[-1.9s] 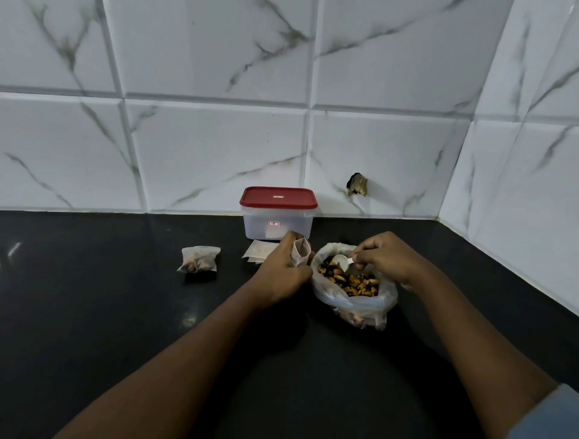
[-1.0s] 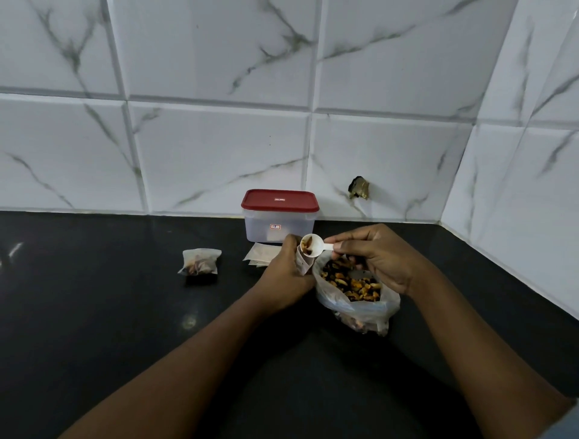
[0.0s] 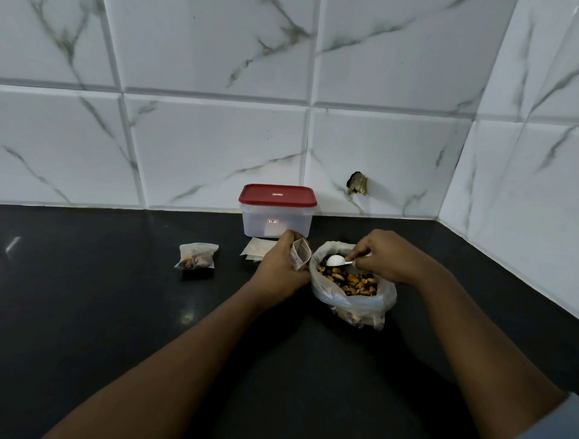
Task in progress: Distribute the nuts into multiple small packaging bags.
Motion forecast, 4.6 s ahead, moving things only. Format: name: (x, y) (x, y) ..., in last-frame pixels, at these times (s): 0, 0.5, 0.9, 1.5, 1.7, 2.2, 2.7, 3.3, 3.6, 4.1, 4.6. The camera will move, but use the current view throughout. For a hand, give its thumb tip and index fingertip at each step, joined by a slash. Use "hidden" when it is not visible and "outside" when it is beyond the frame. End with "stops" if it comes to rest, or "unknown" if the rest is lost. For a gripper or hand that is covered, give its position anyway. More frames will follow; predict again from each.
small white plastic scoop: (340, 262) (353, 263) (343, 262) (349, 256) (349, 247) (305, 251) (345, 262) (353, 263) (347, 261) (347, 248) (306, 248)
right hand: (353, 263)/(344, 260) (360, 264)/(357, 266) (353, 258)/(350, 266) (363, 253)/(358, 261) (362, 246)/(358, 255) (324, 256)/(314, 251) (361, 263)/(350, 258) (365, 259)/(360, 266) (359, 255)/(358, 265) (361, 245)/(356, 250) (325, 252)/(317, 248)

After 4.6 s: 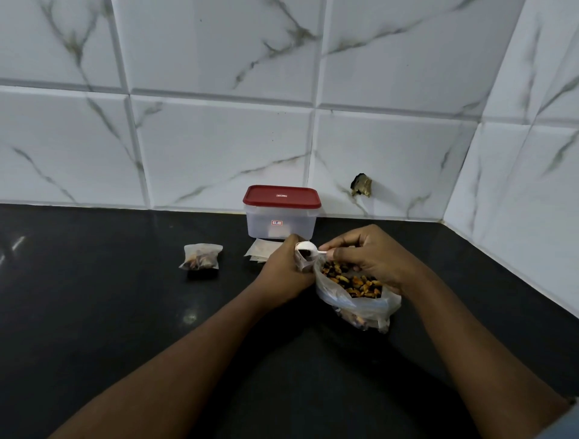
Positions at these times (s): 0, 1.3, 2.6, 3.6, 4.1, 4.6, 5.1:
small white plastic scoop: (310, 250) (351, 265) (344, 265) (334, 269) (336, 268) (334, 269) (333, 262)
right hand: (330, 254)/(321, 250) (356, 254)/(356, 263) (355, 255)/(357, 265) (342, 256)/(345, 267) (346, 260)/(346, 267) (346, 258)/(341, 266) (347, 257)/(341, 261)

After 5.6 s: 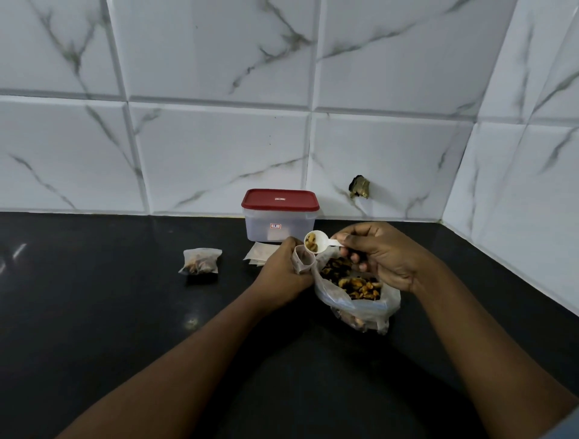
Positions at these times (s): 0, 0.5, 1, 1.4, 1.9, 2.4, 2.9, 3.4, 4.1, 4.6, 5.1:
small white plastic scoop: (321, 242) (321, 242) (354, 257) (362, 262) (361, 269) (352, 259) (349, 263) (345, 265) (341, 249) (307, 259) (352, 255)
right hand: (339, 242)/(333, 244) (339, 242)/(332, 239) (365, 253)/(360, 254) (367, 257)/(368, 262) (362, 257)/(363, 265) (358, 248)/(359, 256) (353, 252)/(355, 262) (351, 254)/(356, 266) (353, 244)/(351, 249) (322, 260)/(314, 257) (361, 254)/(355, 255)

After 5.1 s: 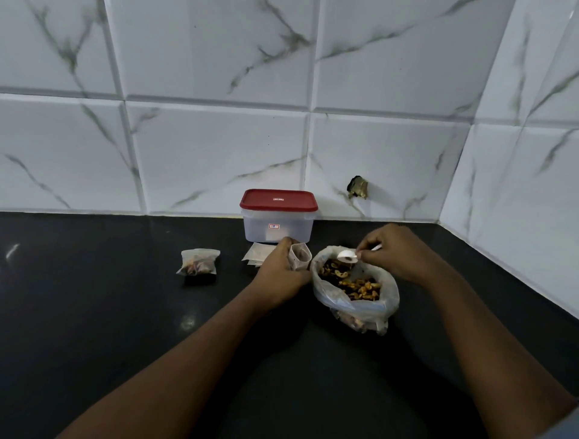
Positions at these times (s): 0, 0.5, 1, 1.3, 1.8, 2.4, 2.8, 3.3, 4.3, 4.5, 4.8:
small white plastic scoop: (351, 256) (340, 259) (353, 263) (344, 256) (349, 263) (339, 258) (347, 267) (355, 266) (352, 266) (352, 266) (357, 257)
right hand: (360, 255)/(354, 256) (351, 259)/(343, 259) (357, 266)/(362, 270) (353, 252)/(351, 257) (356, 265)/(355, 267) (348, 262)/(344, 264) (356, 266)/(354, 269) (363, 259)/(367, 266) (363, 261)/(361, 271) (363, 260)/(362, 271) (366, 251)/(368, 261)

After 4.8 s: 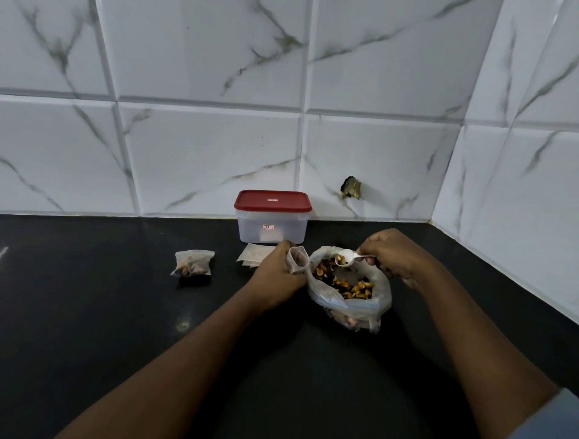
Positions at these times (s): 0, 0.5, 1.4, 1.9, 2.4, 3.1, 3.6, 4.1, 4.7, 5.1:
small white plastic scoop: (350, 257) (305, 255) (346, 261) (333, 259) (339, 266) (351, 266) (320, 247) (322, 241) (341, 266) (350, 264)
right hand: (360, 251)/(361, 261) (319, 248)/(314, 253) (355, 259)/(349, 261) (344, 259)/(336, 258) (349, 266)/(343, 268) (359, 256)/(362, 267) (334, 246)/(329, 249) (337, 239)/(331, 233) (347, 263)/(346, 268) (357, 262)/(356, 266)

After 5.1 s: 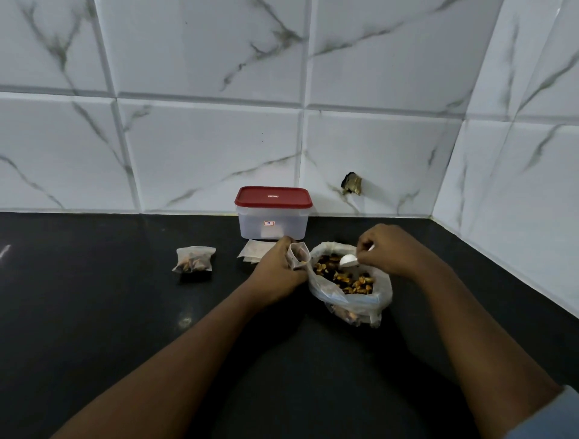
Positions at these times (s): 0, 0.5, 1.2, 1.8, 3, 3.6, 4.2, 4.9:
right hand: (358, 257)/(356, 261) (363, 257)/(355, 255) (358, 263)/(348, 261) (356, 260)/(351, 257) (358, 256)/(360, 265) (366, 245)/(367, 256) (355, 259)/(368, 269) (360, 243)/(362, 251)

